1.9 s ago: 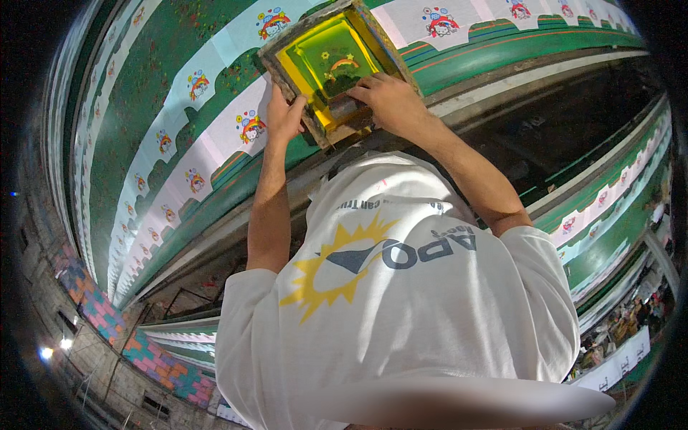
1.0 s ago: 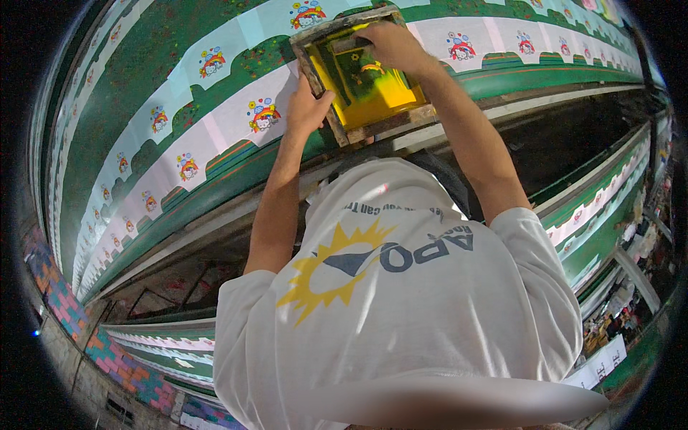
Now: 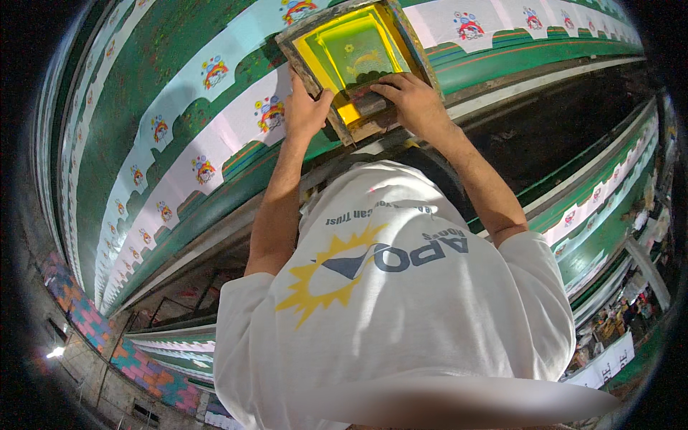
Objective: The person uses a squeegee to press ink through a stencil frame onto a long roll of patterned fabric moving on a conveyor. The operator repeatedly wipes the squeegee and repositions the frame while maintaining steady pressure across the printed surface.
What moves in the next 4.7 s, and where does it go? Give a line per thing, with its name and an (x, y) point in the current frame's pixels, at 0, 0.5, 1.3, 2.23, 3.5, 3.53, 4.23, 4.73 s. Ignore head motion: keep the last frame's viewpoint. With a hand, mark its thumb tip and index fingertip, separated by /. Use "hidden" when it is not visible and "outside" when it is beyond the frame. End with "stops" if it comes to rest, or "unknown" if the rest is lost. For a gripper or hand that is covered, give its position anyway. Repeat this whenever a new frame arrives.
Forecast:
wooden screen printing frame: (358, 64) (362, 64) (365, 63) (410, 42) (451, 34) (452, 33) (456, 32) (459, 30)
small wooden squeegee: (371, 99) (373, 97) (344, 24) (425, 70) (442, 12) (441, 9) (469, 54) (469, 54)
left hand: (330, 91)/(291, 64) (328, 87)/(305, 62) (336, 84)/(305, 59) (376, 66)/(343, 35) (432, 48)/(401, 23) (433, 48)/(401, 22) (438, 44)/(395, 18) (435, 42)/(403, 15)
right hand: (396, 107)/(374, 84) (393, 101)/(379, 85) (359, 26)/(346, 14) (447, 84)/(429, 60) (458, 20)/(445, 6) (456, 16)/(444, 2) (488, 61)/(471, 43) (487, 66)/(471, 45)

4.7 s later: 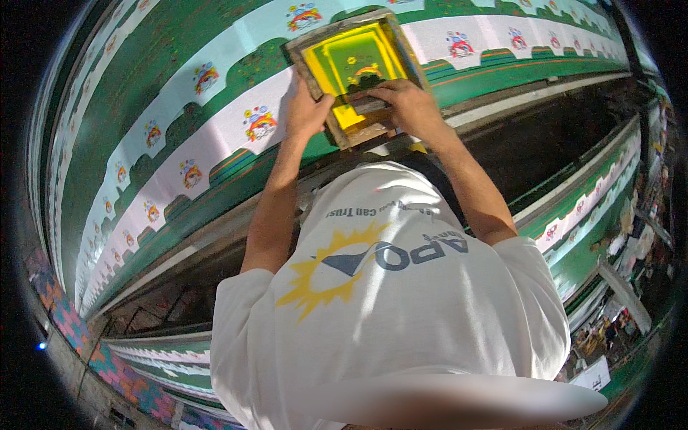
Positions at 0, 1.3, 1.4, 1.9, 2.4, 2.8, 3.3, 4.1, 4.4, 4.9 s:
wooden screen printing frame: (358, 76) (444, 51) (448, 50) (449, 51) (452, 50) (453, 50) (466, 47) (506, 42) stops
small wooden squeegee: (368, 101) (453, 73) (456, 79) (438, 32) (437, 32) (460, 73) (469, 73) (512, 65) (515, 63) (504, 33)
left hand: (331, 93)/(304, 67) (409, 64)/(385, 41) (414, 61)/(392, 35) (416, 58)/(395, 31) (425, 59)/(399, 32) (430, 60)/(399, 33) (433, 59)/(399, 32) (481, 47)/(463, 22) stops
right hand: (390, 112)/(369, 91) (468, 85)/(459, 66) (471, 88)/(461, 70) (451, 41)/(441, 26) (453, 40)/(441, 28) (475, 86)/(463, 66) (483, 85)/(474, 64) (522, 76)/(515, 58) (524, 73)/(518, 57) (514, 44)/(506, 28)

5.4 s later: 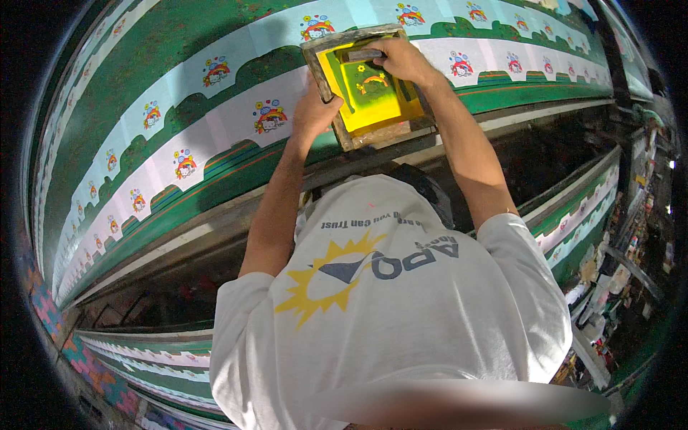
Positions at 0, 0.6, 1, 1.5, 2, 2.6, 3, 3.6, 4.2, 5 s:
wooden screen printing frame: (368, 86) (367, 84) (407, 71) (448, 65) (438, 67) (443, 68) (443, 68) (443, 68) (443, 68) (439, 72)
small wooden squeegee: (365, 55) (376, 107) (415, 97) (454, 91) (449, 86) (445, 87) (447, 87) (451, 83) (444, 50) (449, 94)
left hand: (341, 97)/(319, 71) (339, 100)/(311, 73) (380, 84)/(347, 50) (416, 77)/(395, 52) (413, 76)/(392, 52) (418, 59)/(431, 48) (416, 58)/(431, 54) (404, 123)/(393, 109) (412, 82)/(395, 69) (408, 82)/(389, 88)
right hand: (375, 62)/(363, 50) (394, 117)/(377, 98) (428, 107)/(419, 89) (468, 100)/(457, 84) (461, 93)/(451, 81) (456, 98)/(448, 81) (455, 98)/(450, 84) (464, 88)/(455, 77) (455, 57)/(446, 41) (462, 96)/(448, 85)

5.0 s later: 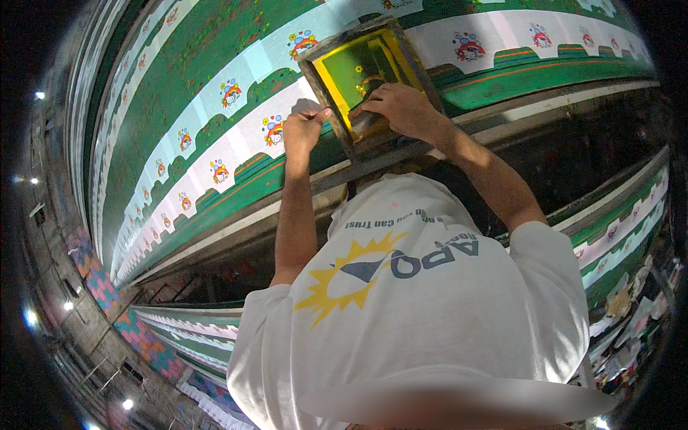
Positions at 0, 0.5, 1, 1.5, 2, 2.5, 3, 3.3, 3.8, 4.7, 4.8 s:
wooden screen printing frame: (370, 86) (369, 85) (371, 87) (372, 84) (377, 81) (377, 83) (376, 79) (382, 75) (453, 49) stops
small wooden squeegee: (368, 116) (365, 77) (372, 39) (387, 89) (379, 87) (379, 77) (384, 106) (393, 100) (470, 75) (464, 64) (453, 48)
left hand: (330, 111)/(316, 120) (333, 111)/(318, 126) (333, 111)/(316, 117) (337, 110)/(313, 84) (342, 109)/(324, 86) (344, 109)/(326, 86) (348, 101)/(317, 81) (355, 100)/(323, 75) (430, 71)/(392, 42) stops
right hand: (388, 113)/(365, 106) (390, 80)/(366, 67) (385, 49)/(366, 38) (395, 102)/(388, 85) (401, 84)/(376, 79) (397, 80)/(379, 70) (413, 116)/(383, 98) (423, 110)/(396, 91) (493, 87)/(473, 67) (480, 70)/(465, 55) (473, 57)/(456, 40)

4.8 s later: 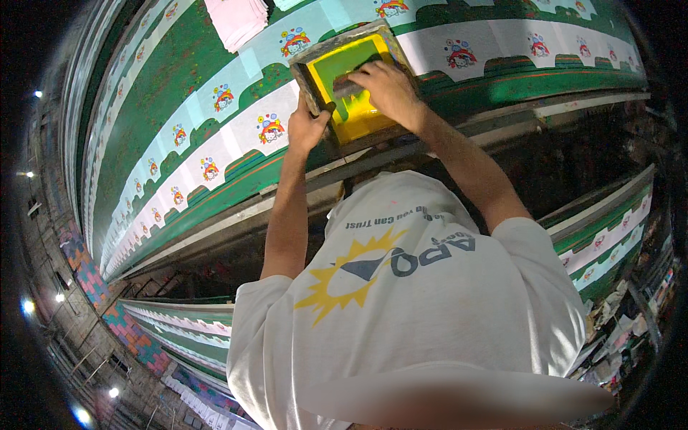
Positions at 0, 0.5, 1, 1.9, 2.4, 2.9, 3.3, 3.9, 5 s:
wooden screen printing frame: (356, 86) (359, 88) (362, 87) (443, 56) (444, 58) (445, 60) (450, 61) (445, 57) (515, 48)
small wooden squeegee: (349, 86) (344, 59) (364, 111) (455, 84) (454, 82) (445, 47) (439, 26) (461, 80) (533, 68)
left hand: (329, 111)/(304, 83) (333, 110)/(309, 82) (333, 108)/(305, 83) (415, 73)/(387, 42) (415, 75)/(393, 53) (425, 74)/(398, 49) (426, 74)/(398, 51) (421, 75)/(386, 46) (499, 60)/(477, 29)
right hand: (372, 91)/(353, 76) (356, 63)/(347, 51) (388, 119)/(365, 104) (473, 97)/(462, 77) (473, 93)/(457, 73) (461, 56)/(446, 41) (449, 33)/(440, 20) (480, 89)/(464, 73) (544, 79)/(536, 64)

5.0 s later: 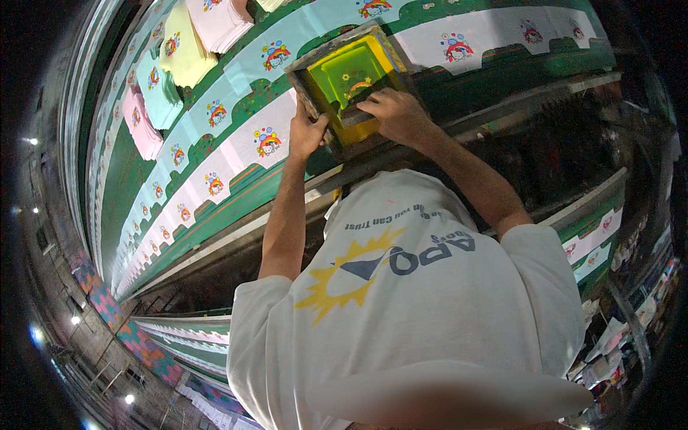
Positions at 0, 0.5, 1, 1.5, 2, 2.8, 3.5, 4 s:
wooden screen printing frame: (353, 87) (354, 86) (358, 86) (359, 84) (407, 58) (441, 52) stops
small wooden squeegee: (358, 112) (344, 71) (350, 70) (367, 111) (420, 89) (456, 72) (434, 21) (459, 70)
left hand: (325, 115)/(301, 87) (328, 112)/(302, 86) (332, 110)/(305, 84) (333, 110)/(302, 83) (380, 89)/(340, 59) (415, 67)/(388, 39) (420, 68)/(391, 39) (421, 70)/(387, 41)
right hand: (380, 117)/(362, 105) (360, 75)/(347, 64) (362, 75)/(351, 63) (389, 116)/(367, 104) (447, 97)/(423, 80) (478, 82)/(459, 70) (445, 28)/(434, 14) (478, 76)/(460, 61)

